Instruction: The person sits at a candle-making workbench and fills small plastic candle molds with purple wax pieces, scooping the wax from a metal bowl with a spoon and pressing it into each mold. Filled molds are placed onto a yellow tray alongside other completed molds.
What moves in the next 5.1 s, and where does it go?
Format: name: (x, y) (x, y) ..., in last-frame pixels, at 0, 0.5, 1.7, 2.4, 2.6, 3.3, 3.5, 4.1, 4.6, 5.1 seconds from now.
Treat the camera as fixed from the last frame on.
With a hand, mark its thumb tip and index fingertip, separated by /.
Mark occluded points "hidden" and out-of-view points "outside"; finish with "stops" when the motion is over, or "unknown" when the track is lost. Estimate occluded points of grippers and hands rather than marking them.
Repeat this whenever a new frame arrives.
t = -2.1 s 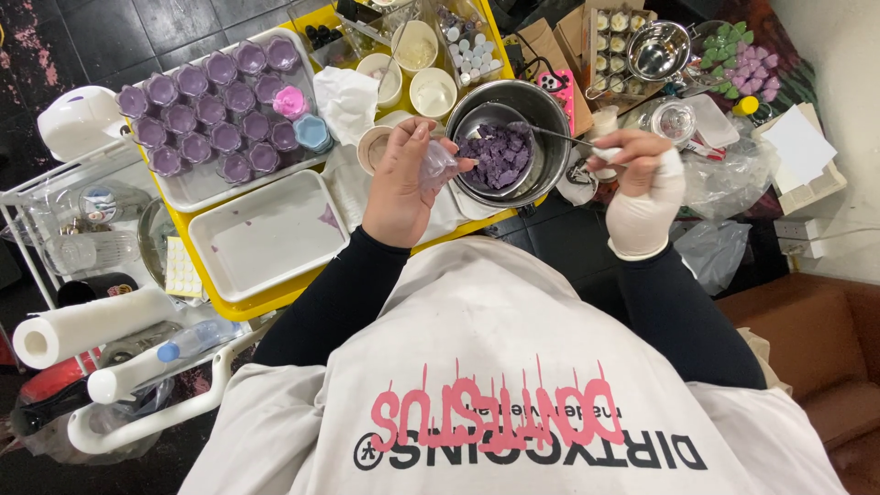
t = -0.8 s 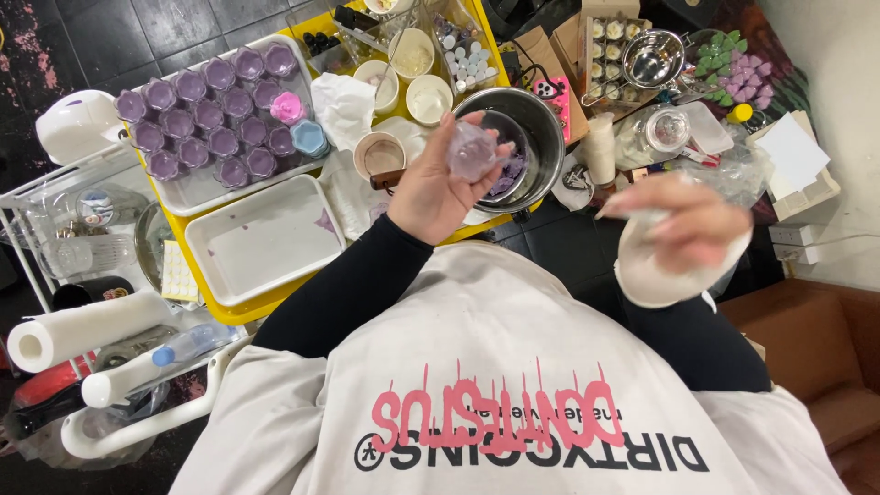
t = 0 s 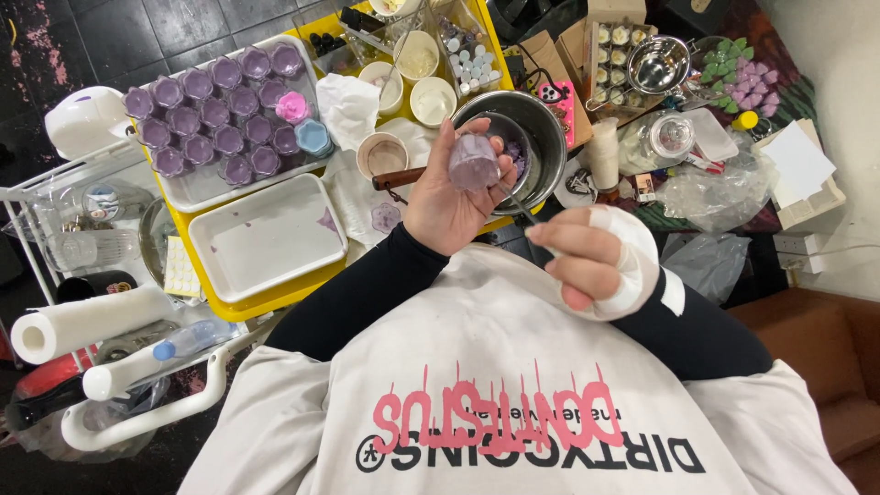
metal spatula with white handle: (531, 219) (526, 219) (531, 196) (585, 153) (586, 153) (566, 161) (576, 159) (572, 169) (576, 154) (556, 151)
clear flower-shaped plastic mold: (473, 162) (475, 155) (444, 130) (404, 189) (394, 204) (389, 247) (380, 242) hidden hidden hidden
left hand: (441, 123)/(483, 127) (441, 122)/(474, 116) (415, 106)/(436, 86) (367, 155)/(426, 154) (363, 170)/(413, 174) (397, 269)/(402, 222) (397, 260)/(388, 222) (445, 232)/(443, 197) (429, 238)/(424, 215) (429, 197)/(428, 176)
right hand: (551, 299)/(557, 264) (551, 305)/(551, 263) (556, 240)/(556, 223) (669, 133)/(632, 145) (656, 132)/(631, 133) (585, 174)/(580, 173) (600, 174)/(594, 171) (610, 192)/(594, 192) (622, 170)/(600, 171) (567, 164)/(572, 166)

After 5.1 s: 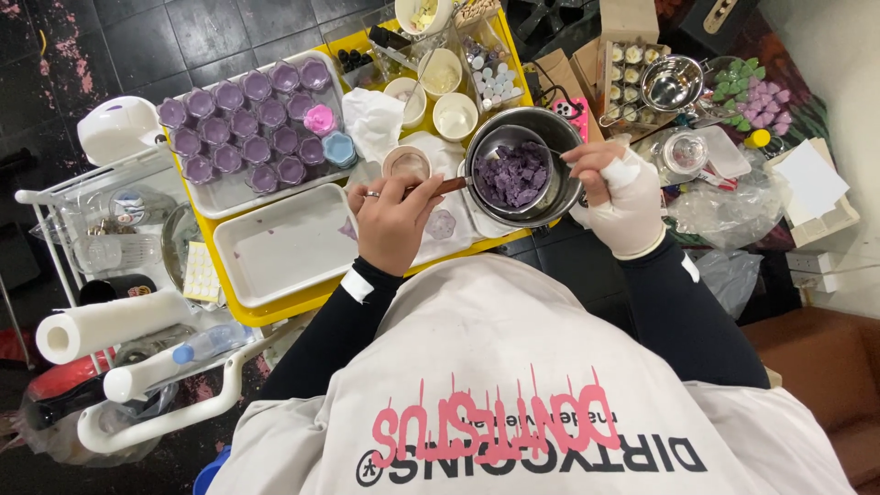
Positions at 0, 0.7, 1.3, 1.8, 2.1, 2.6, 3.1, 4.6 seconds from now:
metal spatula with white handle: (564, 155) (576, 166) (571, 167) (600, 151) (626, 197) (572, 270) (536, 276) (542, 271)
flower-shaped plastic mold with purple wax: (263, 179) (263, 179) (260, 181) (243, 189) (390, 192) (486, 224) (475, 236) (488, 213)
left hand: (438, 199)/(438, 179) (295, 181)/(284, 171) (302, 185)/(259, 174) (311, 199)/(242, 156) (386, 169)/(423, 157) (464, 179)/(495, 192) (464, 192)/(481, 203) (468, 175)/(494, 187)
right hand: (574, 168)/(579, 171) (634, 167)/(611, 171) (623, 175)/(606, 176) (692, 177)/(657, 168) (831, 274)/(753, 234) (720, 402)/(624, 333) (636, 415)/(580, 337) (590, 430)/(578, 344)

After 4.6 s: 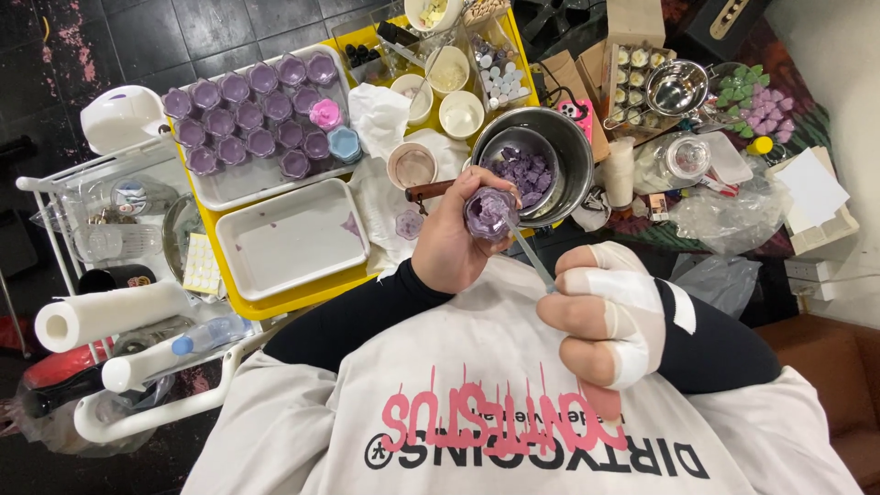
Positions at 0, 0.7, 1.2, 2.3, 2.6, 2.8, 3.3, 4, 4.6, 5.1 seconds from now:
metal spatula with white handle: (542, 272) (530, 236) (548, 233) (566, 195) (581, 173) (592, 179) (535, 215) (544, 200) (557, 185) (570, 160)
flower-shaped plastic mold with purple wax: (490, 214) (479, 217) (494, 200) (491, 133) (466, 152) (480, 156) (493, 173) (496, 182) (504, 176) (511, 153)
left hand: (471, 175)/(496, 187) (459, 180)/(483, 192) (460, 168)/(486, 170) (489, 110)/(489, 113) (450, 127)/(469, 126) (456, 134)/(477, 131) (472, 140)/(492, 146) (475, 149)/(489, 155) (479, 148)/(496, 152) (505, 131)/(510, 137)
right hand: (586, 431)/(575, 346) (605, 310)/(569, 274) (651, 338)/(590, 286) (628, 219)/(593, 213) (661, 194)/(620, 200) (722, 253)/(668, 233) (548, 320)/(552, 277) (612, 241)/(574, 232) (650, 209)/(603, 210) (671, 158)/(621, 172)

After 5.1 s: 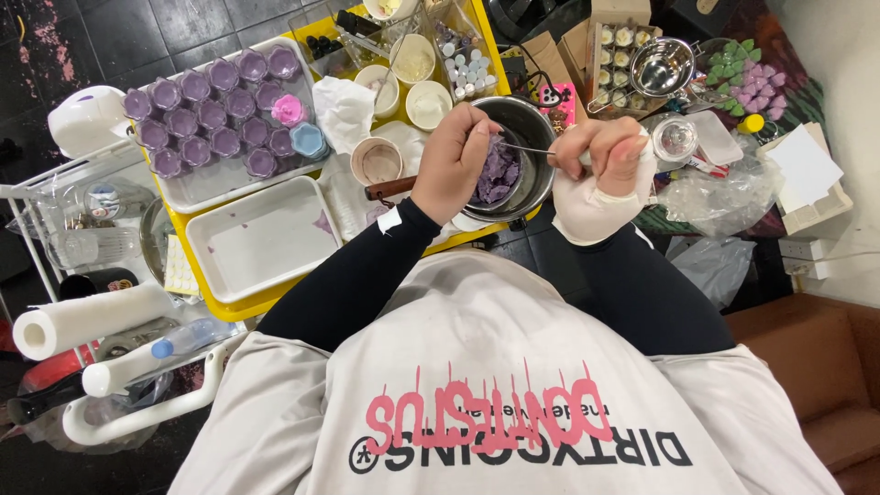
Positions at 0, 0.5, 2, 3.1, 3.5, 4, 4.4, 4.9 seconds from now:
metal spatula with white handle: (546, 153) (545, 159) (570, 203) (491, 218) (533, 167) (538, 165) (547, 136) (552, 138)
flower-shaped plastic mold with purple wax: (491, 147) hidden (469, 149) (479, 183) (479, 188) (481, 180) (485, 139) hidden
left hand: (483, 124)/(489, 130) (498, 135)/(491, 130) (434, 130)/(454, 129) (457, 150)/(460, 157) (460, 159)/(465, 166) (456, 150)/(463, 155) (486, 120)/(482, 123) (505, 124)/(491, 123)
right hand: (647, 148)/(599, 164) (638, 151)/(595, 166) (680, 255)/(624, 231) (495, 236)/(506, 234) (609, 131)/(574, 172) (621, 129)/(581, 170) (654, 100)/(604, 144) (654, 96)/(606, 140)

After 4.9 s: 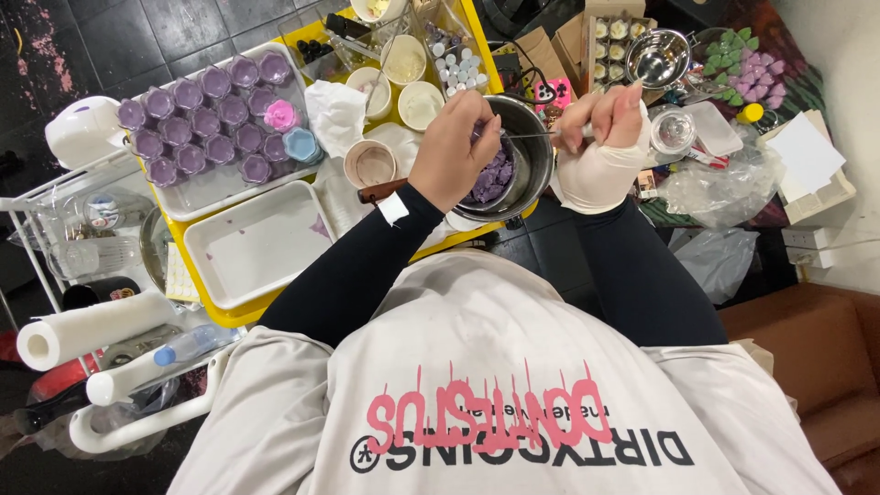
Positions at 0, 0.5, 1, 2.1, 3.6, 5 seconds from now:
metal spatula with white handle: (546, 135) (544, 138) (547, 147) (555, 151) (545, 146) (545, 146)
flower-shaped plastic mold with purple wax: hidden hidden hidden (441, 162) (444, 177) (386, 213)
left hand: (498, 121)/(484, 122) (493, 125)/(479, 123) (491, 127)/(475, 124) (435, 146)/(433, 148) (415, 152)/(427, 148) (353, 188)/(370, 188)
right hand: (646, 89)/(601, 134) (640, 98)/(593, 140) (648, 114)/(602, 148) (609, 127)/(597, 119) (610, 146)/(617, 129) (495, 225)/(496, 223)

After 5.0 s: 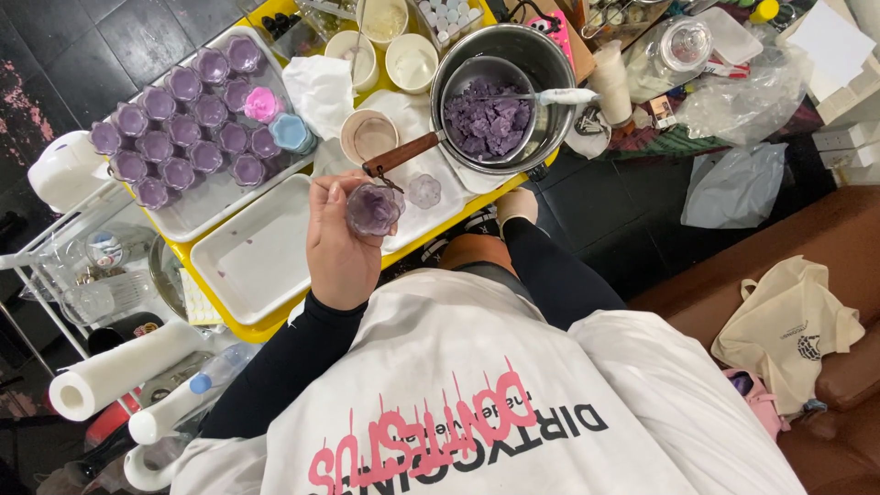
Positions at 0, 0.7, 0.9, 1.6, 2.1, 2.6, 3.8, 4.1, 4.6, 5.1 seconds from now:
metal spatula with white handle: (533, 98) (533, 98) (533, 98) (533, 98) (499, 131) (491, 144) (547, 95) (520, 188) (466, 219) (465, 209)
flower-shaped plastic mold with purple wax: (373, 209) (387, 201) (385, 203) (378, 190) (395, 177) (368, 186) (404, 168) (416, 153) (417, 162) (419, 175)
left hand: (333, 190)/(351, 186) (348, 176)/(370, 172) (343, 184)/(366, 177) (338, 176)/(352, 170) (353, 165)/(385, 140) (319, 164)/(368, 149) (372, 153)/(399, 147) (383, 142)/(399, 130) (377, 138)/(400, 138) (373, 140)/(400, 150)
right hand: (500, 194)/(501, 192) (560, 195)/(562, 189) (525, 144)/(537, 135) (461, 134)/(473, 118) (508, 170)/(511, 121) (506, 157)/(515, 132) (606, 66)/(594, 82) (569, 195)/(572, 186) (478, 288)/(487, 258) (473, 276)/(482, 247)

